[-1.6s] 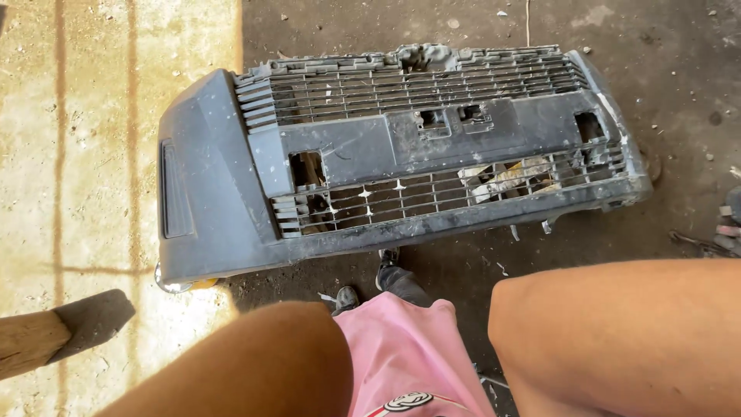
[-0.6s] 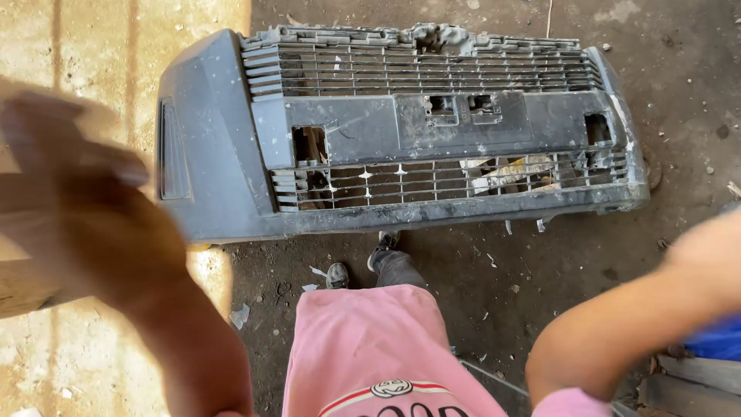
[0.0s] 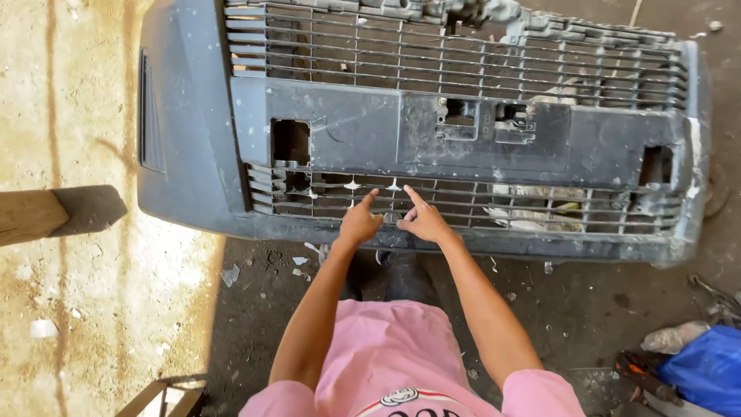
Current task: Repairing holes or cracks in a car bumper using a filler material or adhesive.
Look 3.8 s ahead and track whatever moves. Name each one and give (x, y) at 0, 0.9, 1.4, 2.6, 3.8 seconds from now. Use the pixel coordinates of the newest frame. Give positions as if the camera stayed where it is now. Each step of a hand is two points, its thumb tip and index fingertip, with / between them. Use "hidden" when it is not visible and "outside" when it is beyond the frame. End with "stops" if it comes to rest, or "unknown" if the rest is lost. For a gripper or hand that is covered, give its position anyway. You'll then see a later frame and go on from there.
left hand: (382, 217)/(374, 192) (399, 208)/(394, 180) (399, 209)/(397, 181) (390, 219)/(388, 183) (365, 223)/(363, 210)

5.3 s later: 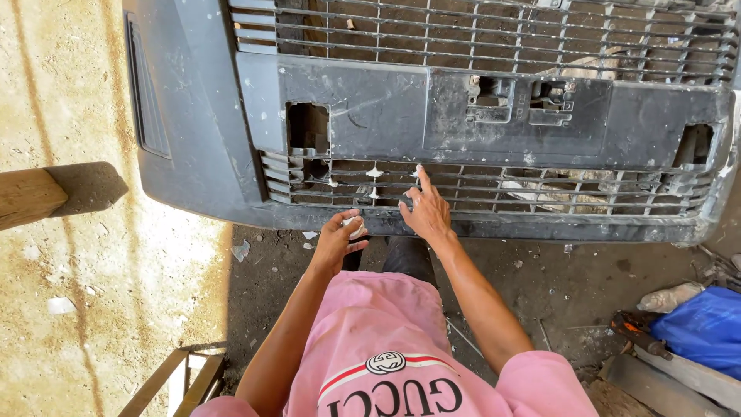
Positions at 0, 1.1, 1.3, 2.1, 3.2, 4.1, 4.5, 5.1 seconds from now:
small white lump of filler putty: (353, 226) (355, 231) (359, 231) (506, 315) (515, 318) (507, 370) outside outside
left hand: (358, 220)/(358, 214) (361, 223)/(361, 217) (367, 227)/(366, 219) (478, 274)/(471, 259) (423, 193)/(412, 163) (509, 369)/(509, 361) outside outside
right hand: (401, 206)/(409, 197) (403, 213)/(412, 208) (412, 218)/(420, 206) (523, 323)/(517, 300) (528, 315)/(524, 300) (499, 379)/(528, 375) outside outside

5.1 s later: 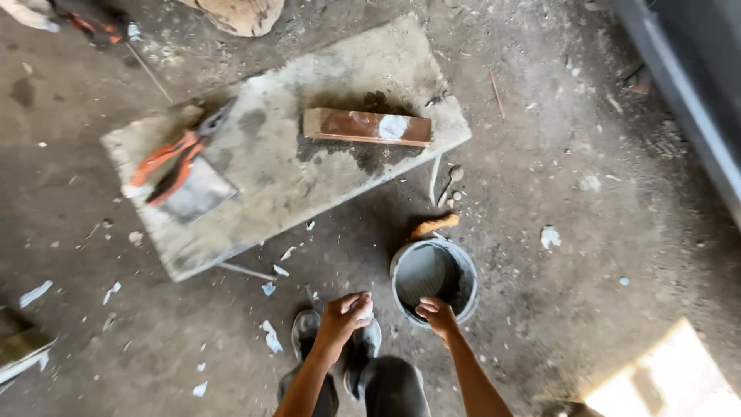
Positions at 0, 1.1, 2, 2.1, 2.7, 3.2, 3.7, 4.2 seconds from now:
small white lump of filler putty: (362, 309) (315, 283) (212, 392) (192, 406) (285, 329) (317, 347) (356, 369) (369, 407)
dark gray water bucket: (433, 281) (454, 262) (381, 248) (352, 233) (313, 291) stops
left hand: (368, 300)/(369, 293) (326, 283)/(322, 275) (208, 389)/(218, 371) (186, 409)/(200, 384) (285, 311)/(285, 313) (318, 299)/(308, 299) (343, 355)/(344, 374) (350, 379)/(354, 366)
right hand: (419, 307)/(421, 299) (484, 260)/(485, 269) (442, 273)/(427, 243) (396, 270)/(388, 239) (361, 314)/(354, 297) (333, 324)/(312, 304) (348, 400)/(335, 369) outside

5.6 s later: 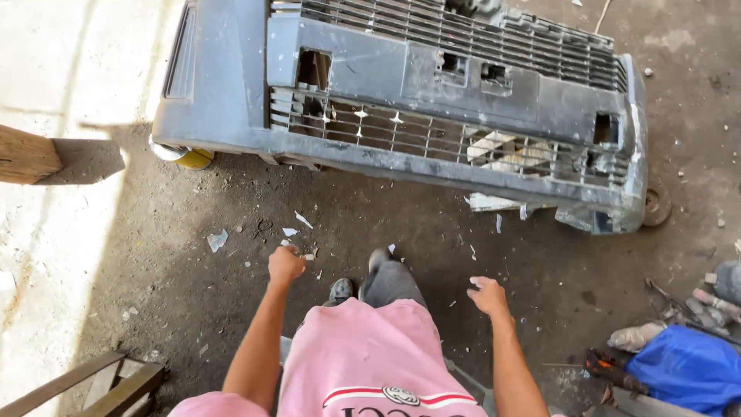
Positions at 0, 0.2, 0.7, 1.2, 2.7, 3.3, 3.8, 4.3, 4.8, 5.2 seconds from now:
small white lump of filler putty: (289, 246) (326, 207) hidden hidden (375, 157) (370, 154) hidden hidden hidden hidden
left hand: (306, 253)/(299, 248) (338, 204)/(327, 184) (375, 161)/(376, 141) (375, 161)/(380, 145) (373, 146)/(379, 153) (377, 153)/(374, 143) (379, 161)/(382, 143) (377, 161)/(381, 145) (387, 166)/(380, 146) (387, 161)/(381, 144)
right hand: (469, 289)/(472, 275) (443, 218)/(443, 198) (389, 163)/(387, 134) (386, 160)/(386, 137) (384, 153)/(380, 153) (396, 163)/(393, 137) (390, 164)/(388, 134) (387, 162)/(387, 132) (384, 166)/(387, 137) (384, 169)/(388, 139)

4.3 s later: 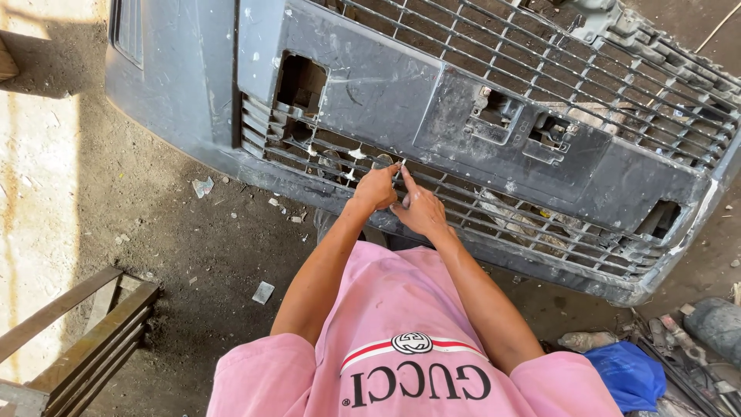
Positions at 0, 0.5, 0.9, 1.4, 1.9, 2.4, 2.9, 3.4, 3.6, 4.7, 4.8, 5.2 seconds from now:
left hand: (387, 191)/(397, 164) (397, 199)/(395, 162) (398, 200)/(397, 168) (382, 195)/(389, 157) (387, 195)/(393, 159) (383, 196)/(393, 162) (369, 208)/(378, 177) (364, 201)/(372, 166) (382, 195)/(392, 156) (389, 197)/(395, 159) (385, 196)/(393, 159) (378, 200)/(391, 158)

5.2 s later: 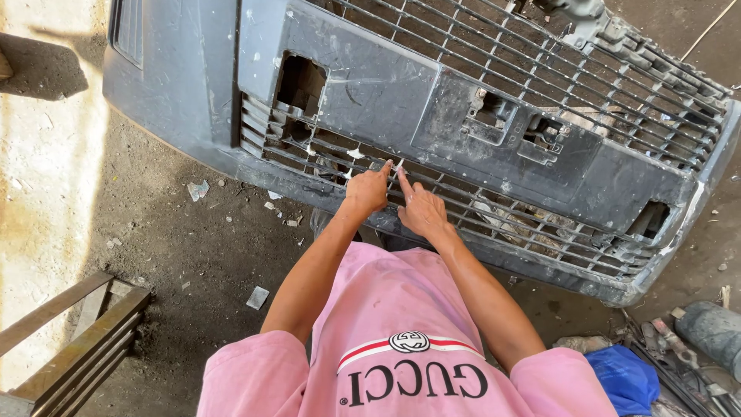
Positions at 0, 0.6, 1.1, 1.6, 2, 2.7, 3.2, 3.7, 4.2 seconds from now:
small white lump of filler putty: hidden hidden hidden hidden hidden hidden (384, 172) (381, 199) (396, 254)
left hand: (375, 200)/(388, 159) (376, 202)/(390, 156) (378, 200)/(392, 158) (375, 209)/(381, 169) (362, 212)/(366, 178) (369, 191)/(367, 160) (391, 177)/(387, 172) (386, 200)/(389, 194) (404, 256)/(409, 246)
right hand: (401, 212)/(402, 168) (399, 208)/(403, 165) (395, 211)/(406, 163) (398, 204)/(405, 169) (402, 167)/(414, 160) (425, 150)/(423, 146) (388, 185)/(378, 169) (388, 209)/(384, 196) (411, 266)/(405, 252)

